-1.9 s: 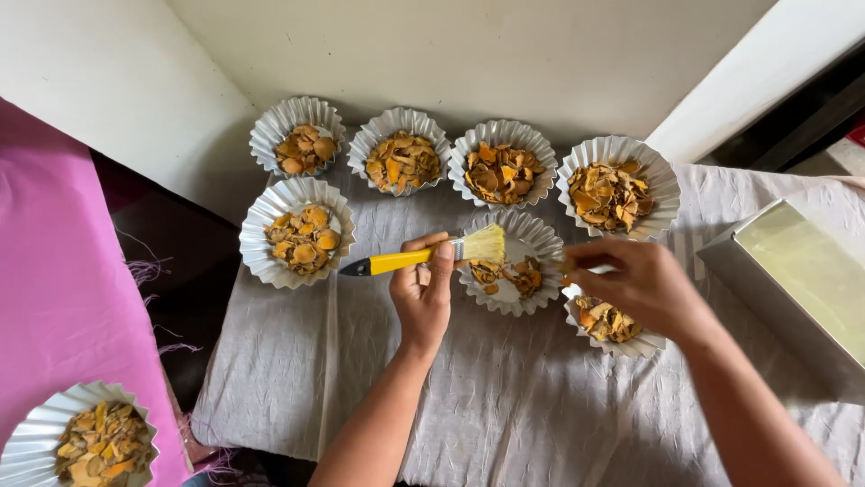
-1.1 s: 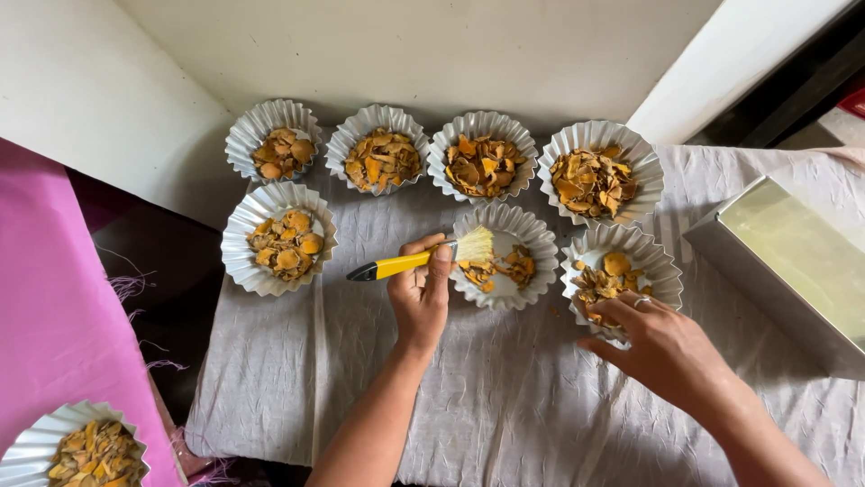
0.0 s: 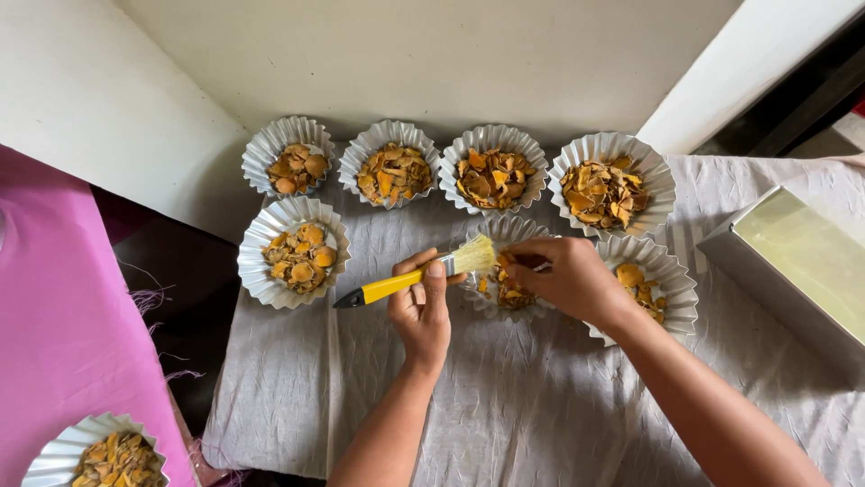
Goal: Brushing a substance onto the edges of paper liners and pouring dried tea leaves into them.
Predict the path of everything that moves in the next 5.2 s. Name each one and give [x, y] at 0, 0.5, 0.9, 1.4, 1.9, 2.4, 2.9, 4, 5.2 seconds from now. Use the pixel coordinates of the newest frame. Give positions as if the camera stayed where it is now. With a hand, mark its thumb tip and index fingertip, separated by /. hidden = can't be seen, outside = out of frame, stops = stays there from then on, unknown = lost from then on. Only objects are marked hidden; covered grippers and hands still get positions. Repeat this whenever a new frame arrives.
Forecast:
yellow-handled brush: [414, 276] [428, 283] [433, 281] [420, 278] [434, 274] [421, 275] [469, 277] [440, 256] [431, 279]
fluted metal tin: [511, 266] [511, 266] [511, 266] [511, 266] [511, 266] [511, 266] [511, 266] [517, 284] [519, 278]
left hand: [439, 270]/[436, 252] [453, 274]/[446, 259] [457, 275]/[456, 261] [448, 270]/[437, 251] [456, 270]/[455, 257] [447, 269]/[447, 256] [494, 278]/[492, 264] [471, 259]/[471, 252] [457, 271]/[457, 260]
right hand: [507, 272]/[504, 256] [542, 272]/[535, 265] [630, 300]/[624, 274] [515, 296]/[511, 287] [510, 263]/[503, 253] [602, 298]/[589, 274] [586, 315]/[579, 287] [556, 306]/[554, 294] [532, 264]/[523, 258]

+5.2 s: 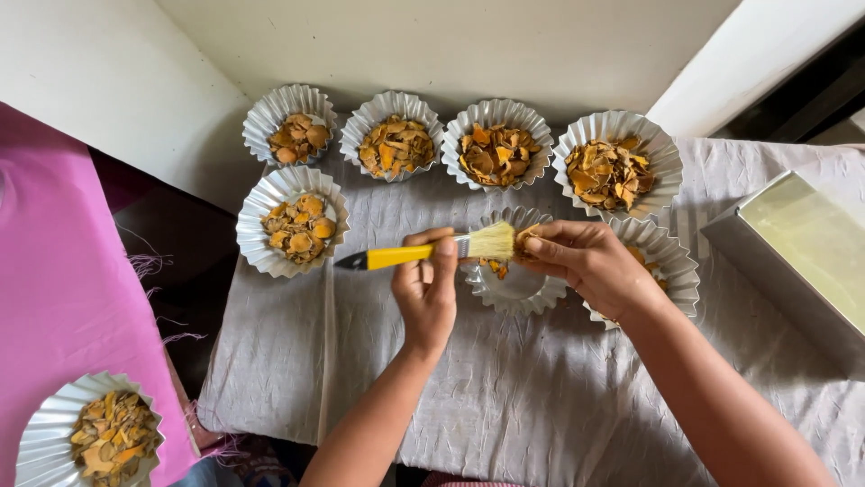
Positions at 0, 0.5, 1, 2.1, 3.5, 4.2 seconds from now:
yellow-handled brush: [424, 252] [420, 252] [412, 254] [401, 258] stops
left hand: [450, 244]/[451, 233] [444, 249]/[446, 237] [429, 246]/[426, 223] [416, 250]/[414, 231] [411, 242]/[413, 227] [409, 246]/[409, 232]
right hand: [527, 241]/[519, 235] [633, 283]/[618, 262] [509, 281]/[510, 254] [504, 248]/[498, 238] [480, 269]/[477, 253] [464, 271]/[474, 254]

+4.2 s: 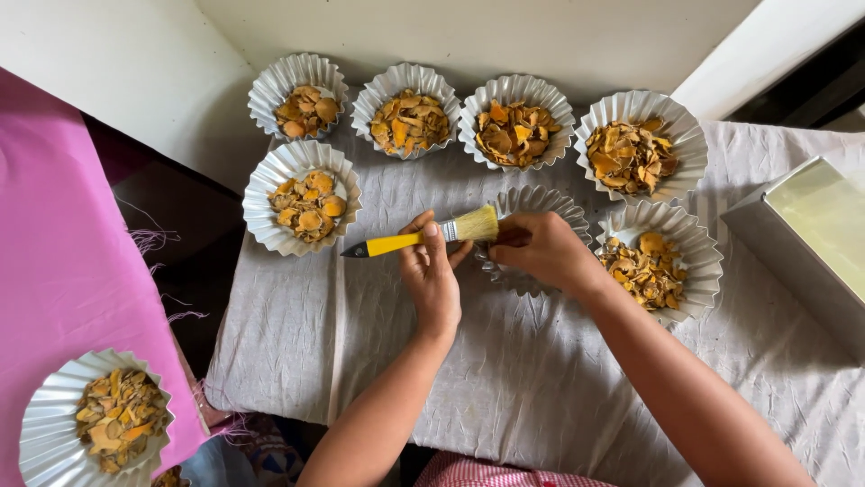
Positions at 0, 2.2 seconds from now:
yellow-handled brush: [419, 237] [404, 264]
fluted metal tin: [532, 239] outside
left hand: [431, 229]/[428, 215] [425, 254]/[439, 241]
right hand: [485, 256]/[493, 238] [822, 456]/outside

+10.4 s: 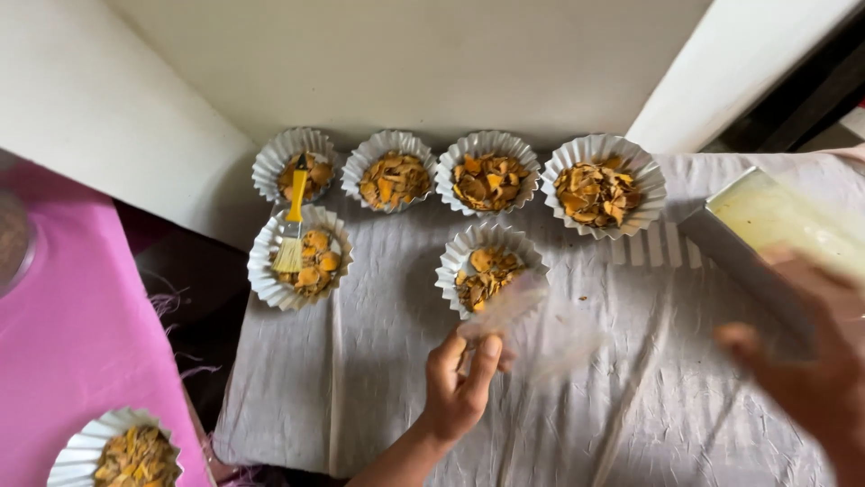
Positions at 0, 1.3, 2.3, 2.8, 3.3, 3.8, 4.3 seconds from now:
fluted metal tin: [491, 273] [491, 273] [491, 273] [491, 273] [492, 273] [520, 289] [523, 287]
small clear plastic bag: [507, 311] [604, 346] [575, 322] [554, 305] [617, 269] [604, 271] [593, 270]
left hand: [493, 347]/[502, 343] [579, 382]/[582, 359] [550, 334]/[574, 311] [530, 308]/[547, 304] [491, 347]/[493, 313] [532, 326]/[533, 286] [515, 292]/[543, 277]
right hand: [683, 362]/[711, 267] [568, 374]/[636, 294] [556, 350]/[566, 286] [532, 349]/[547, 269] [601, 312]/[618, 228] [595, 309]/[589, 235] [583, 306]/[572, 238]

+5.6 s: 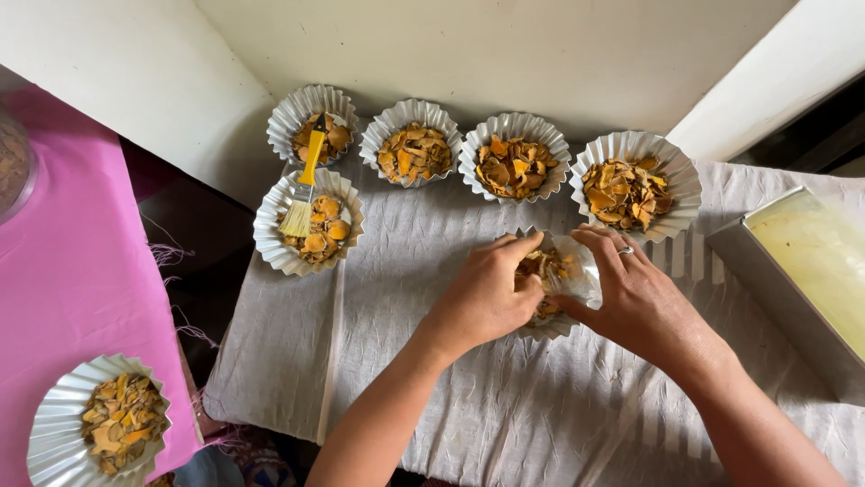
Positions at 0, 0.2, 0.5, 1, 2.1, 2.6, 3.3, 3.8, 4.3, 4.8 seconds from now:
small clear plastic bag: [573, 272] [571, 271] [574, 274] [588, 275] [601, 271] [593, 274] [573, 272] [571, 278] [620, 272] [611, 278]
left hand: [538, 276]/[538, 231] [542, 268]/[545, 240] [540, 263]/[547, 234] [558, 275]/[580, 233] [545, 299]/[549, 271] [537, 278]/[537, 266] [552, 269]/[548, 257] [549, 284]/[560, 259] [530, 289]/[538, 266] [545, 302]/[556, 271]
right hand: [557, 304]/[575, 234] [552, 308]/[573, 236] [553, 310]/[575, 235] [564, 313]/[580, 237] [590, 309]/[599, 243] [586, 312]/[594, 242] [560, 310]/[577, 243] [559, 309]/[574, 241] [613, 321]/[615, 241] [602, 321]/[605, 250]

